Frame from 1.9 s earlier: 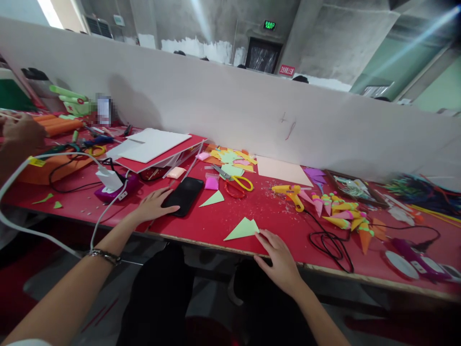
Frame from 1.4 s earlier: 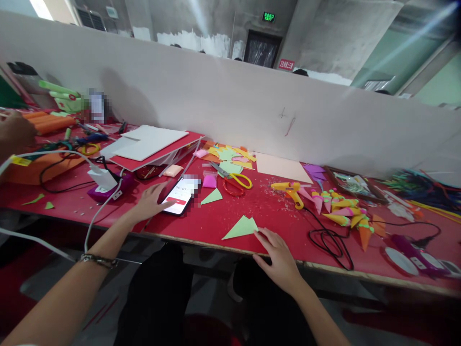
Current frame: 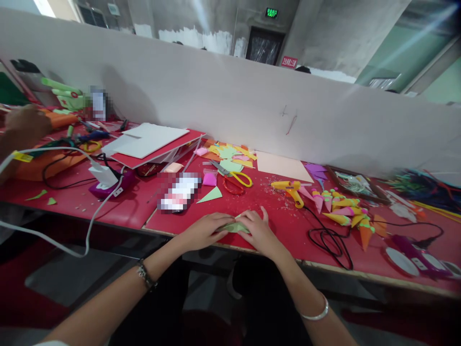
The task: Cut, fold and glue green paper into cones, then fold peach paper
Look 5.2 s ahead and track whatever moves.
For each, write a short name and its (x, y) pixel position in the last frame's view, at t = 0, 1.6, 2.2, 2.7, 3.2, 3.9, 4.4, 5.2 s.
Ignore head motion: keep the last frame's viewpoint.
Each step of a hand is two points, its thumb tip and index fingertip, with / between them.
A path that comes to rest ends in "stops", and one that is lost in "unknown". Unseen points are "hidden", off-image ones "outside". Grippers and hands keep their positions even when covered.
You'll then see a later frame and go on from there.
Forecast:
large light green folded paper: (236, 228) (239, 204) (233, 206) stops
yellow hot glue gun: (290, 187) hidden (260, 183) (245, 197) (244, 198) (247, 195) (252, 190) (260, 183)
left hand: (227, 231)/(238, 220) (234, 215)/(242, 207) (223, 212)/(233, 207) stops

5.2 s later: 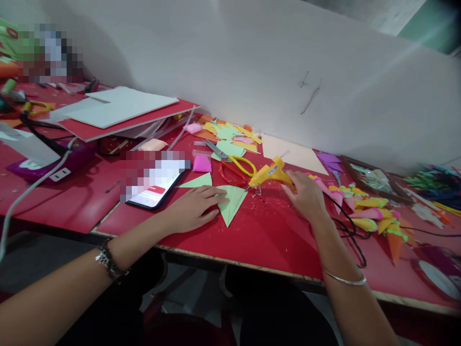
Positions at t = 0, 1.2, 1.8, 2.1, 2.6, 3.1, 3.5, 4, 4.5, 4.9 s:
large light green folded paper: (230, 203) (231, 203) (230, 203) (229, 204) (231, 203) (231, 202) (232, 202) (236, 202) (233, 192) (249, 192)
yellow hot glue gun: (270, 173) (271, 174) (258, 184) (257, 184) (273, 174) (297, 165) (291, 170) (294, 171) stops
left hand: (217, 210)/(230, 202) (218, 210)/(230, 202) (217, 210)/(230, 203) (218, 210)/(230, 203) (217, 210)/(230, 202) (218, 209)/(229, 203) (226, 202)/(223, 189) (231, 209)/(216, 200) (231, 178)/(227, 185) (234, 179)/(235, 185)
right hand: (283, 185)/(283, 171) (284, 184)/(284, 173) (274, 192)/(270, 180) (274, 192)/(270, 180) (284, 184)/(285, 172) (306, 178)/(307, 173) (292, 182)/(299, 179) (328, 177)/(327, 171) (299, 181)/(295, 181) (261, 200)/(253, 198)

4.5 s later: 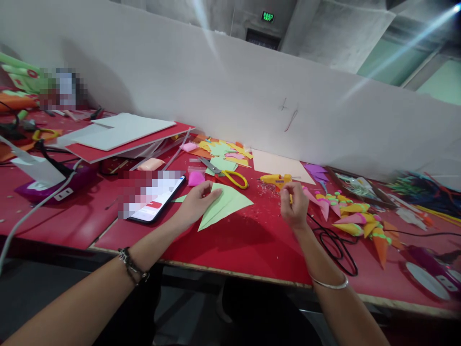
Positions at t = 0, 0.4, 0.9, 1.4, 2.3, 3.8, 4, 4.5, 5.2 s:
large light green folded paper: (224, 203) (239, 202) (249, 211) (244, 213) (248, 204) (251, 201) (251, 200) (260, 192) (264, 197)
left hand: (222, 190)/(219, 197) (224, 190)/(225, 197) (235, 201)/(236, 206) (237, 204)/(238, 210) (223, 197)/(224, 183) (249, 202)/(245, 209) (247, 201)/(244, 211) (250, 217)/(247, 214) (245, 205)/(243, 206)
right hand: (282, 191)/(279, 191) (250, 210)/(244, 209) (251, 216)/(240, 210) (248, 214)/(240, 215) (251, 206)/(248, 211) (246, 215)/(246, 222) (245, 215)/(247, 222) (250, 204)/(250, 218) (253, 200)/(242, 211)

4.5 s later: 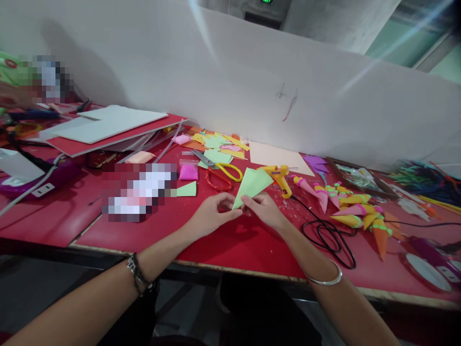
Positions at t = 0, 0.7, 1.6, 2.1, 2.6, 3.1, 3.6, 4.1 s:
left hand: (242, 211)/(239, 207) (235, 198)/(234, 199) (227, 192)/(227, 198) (227, 193)/(226, 200) (225, 192)/(226, 197) (227, 194)/(222, 200) (233, 197)/(231, 203) (232, 195)/(229, 201)
right hand: (242, 197)/(242, 211) (245, 192)/(234, 204) (247, 191)/(232, 200) (248, 191)/(232, 200) (248, 191)/(232, 198) (249, 192)/(233, 199) (245, 193)/(235, 206) (247, 191)/(249, 199)

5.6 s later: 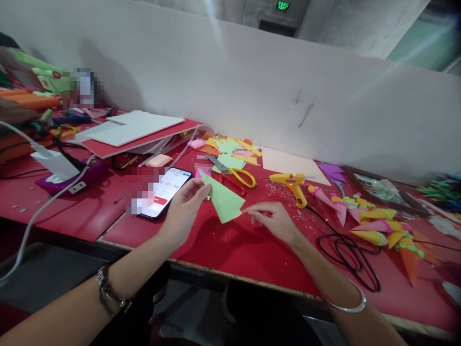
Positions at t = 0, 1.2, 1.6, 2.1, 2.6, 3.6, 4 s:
large light green folded paper: (224, 200) (239, 238) (233, 242) (226, 241) (225, 240) (225, 244) (225, 244)
left hand: (211, 186)/(208, 188) (252, 209)/(250, 217) (248, 214)/(242, 223) (238, 212)/(235, 221) stops
right hand: (251, 211)/(245, 215) (255, 211)/(251, 204) (253, 211)/(249, 210) (261, 199)/(249, 204) (253, 210)/(250, 210) (253, 210)/(252, 211) (256, 206)/(260, 214)

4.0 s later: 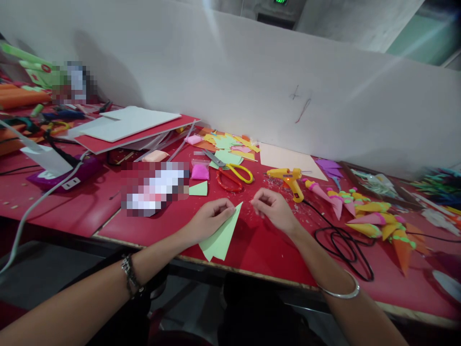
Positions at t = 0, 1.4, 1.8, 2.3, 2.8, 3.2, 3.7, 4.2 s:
large light green folded paper: (222, 237) (224, 238) (223, 240) (223, 232) (200, 206) (219, 232) (226, 237) (225, 233)
left hand: (236, 208)/(231, 218) (239, 213)/(234, 222) (238, 213)/(234, 222) (229, 203)/(227, 211) (203, 189)/(204, 190) (233, 209)/(231, 213) (240, 213)/(237, 218) (237, 209)/(233, 216)
right hand: (253, 200)/(256, 208) (248, 204)/(248, 212) (250, 201)/(253, 215) (252, 199)/(250, 215) (248, 202)/(245, 205) (248, 201)/(247, 202) (244, 209)/(247, 219) (253, 197)/(252, 198)

